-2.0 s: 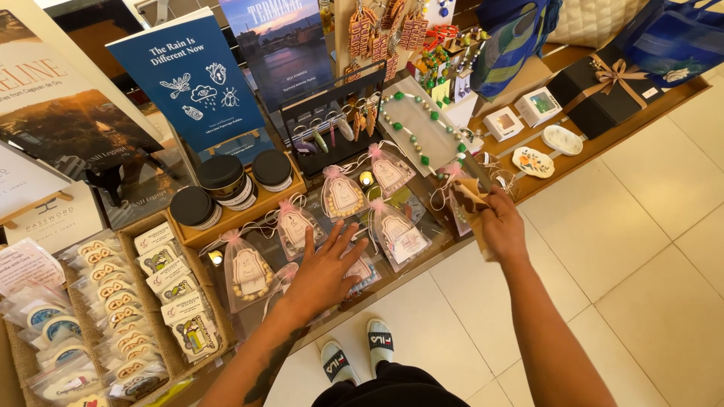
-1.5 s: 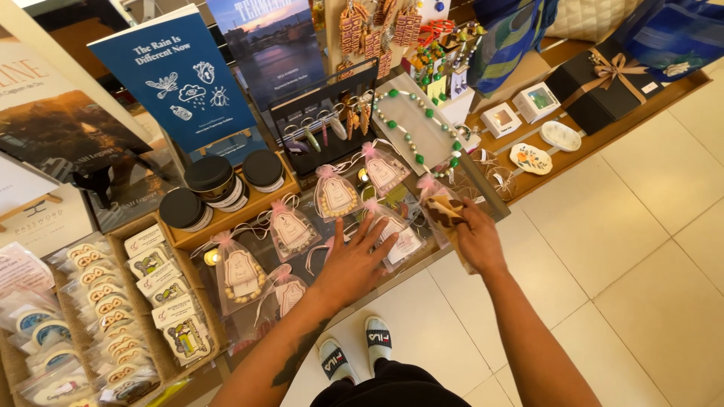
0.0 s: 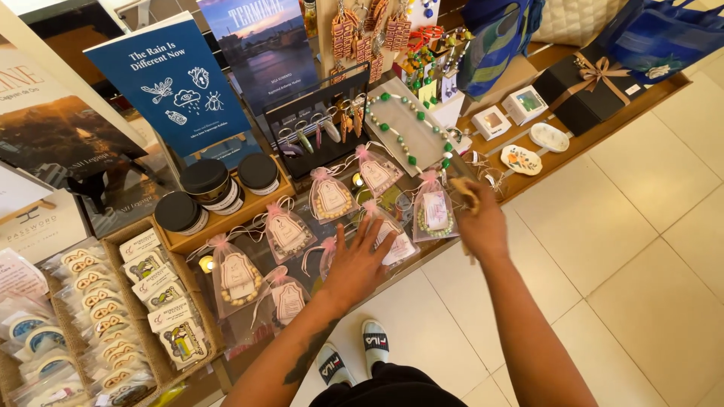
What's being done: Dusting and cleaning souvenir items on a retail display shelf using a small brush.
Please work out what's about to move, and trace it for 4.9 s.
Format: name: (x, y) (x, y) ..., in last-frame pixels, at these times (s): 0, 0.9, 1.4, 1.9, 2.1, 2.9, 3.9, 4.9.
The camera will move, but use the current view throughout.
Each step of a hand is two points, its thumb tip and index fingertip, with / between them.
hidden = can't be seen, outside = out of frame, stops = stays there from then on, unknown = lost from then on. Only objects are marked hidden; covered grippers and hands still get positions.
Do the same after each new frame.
folded tan dusting cloth: (465, 196) (460, 183) (472, 270) (376, 257) (374, 261) (463, 198) (428, 263) (466, 192)
left hand: (383, 268)/(391, 233) (378, 268)/(389, 235) (344, 301)/(338, 275) (340, 299)/(337, 270) (339, 301)/(335, 273) (372, 266)/(371, 230) (381, 278)/(383, 242) (413, 226)/(416, 215)
right hand: (464, 210)/(475, 187) (447, 198)/(462, 183) (485, 274)/(468, 266) (384, 269)/(377, 246) (381, 274)/(373, 251) (407, 227)/(441, 201) (447, 278)/(439, 266) (469, 226)/(455, 201)

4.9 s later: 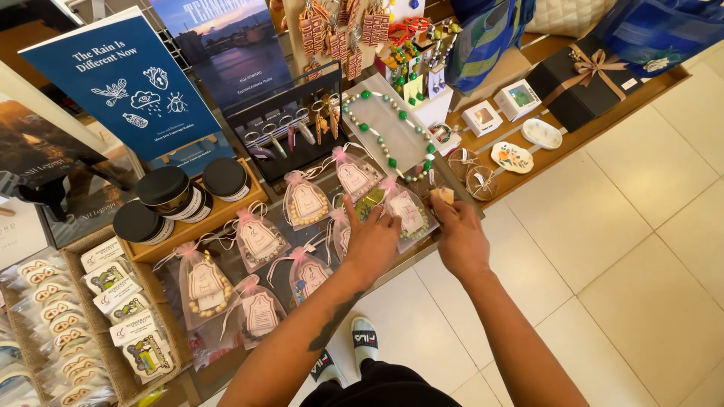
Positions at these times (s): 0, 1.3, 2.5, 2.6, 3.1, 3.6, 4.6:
folded tan dusting cloth: (442, 198) (325, 331) (258, 378) (260, 376) (256, 374) (201, 390) (154, 336)
left hand: (387, 233)/(391, 222) (286, 323)/(289, 300) (238, 365)/(237, 337) (241, 367)/(240, 339) (230, 379)/(229, 345) (153, 401)/(144, 362) (165, 404)/(191, 356)
right hand: (445, 233)/(432, 207) (351, 330)/(340, 327) (275, 377)/(267, 370) (275, 378)/(272, 369) (269, 378)/(267, 367) (231, 396)/(218, 383) (189, 361)/(173, 334)

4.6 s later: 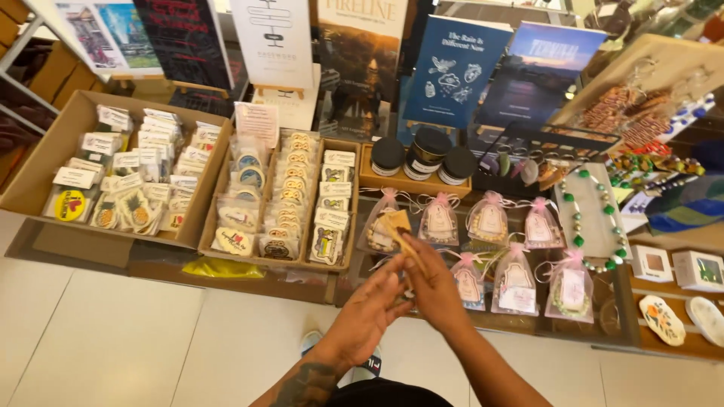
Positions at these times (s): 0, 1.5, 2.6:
folded tan dusting cloth: (395, 230) (341, 200) (337, 189)
left hand: (389, 277)/(401, 260) (286, 239)/(286, 214) (302, 218)/(302, 190)
right hand: (407, 262)/(403, 237) (350, 237)/(350, 213) (340, 220)/(338, 198)

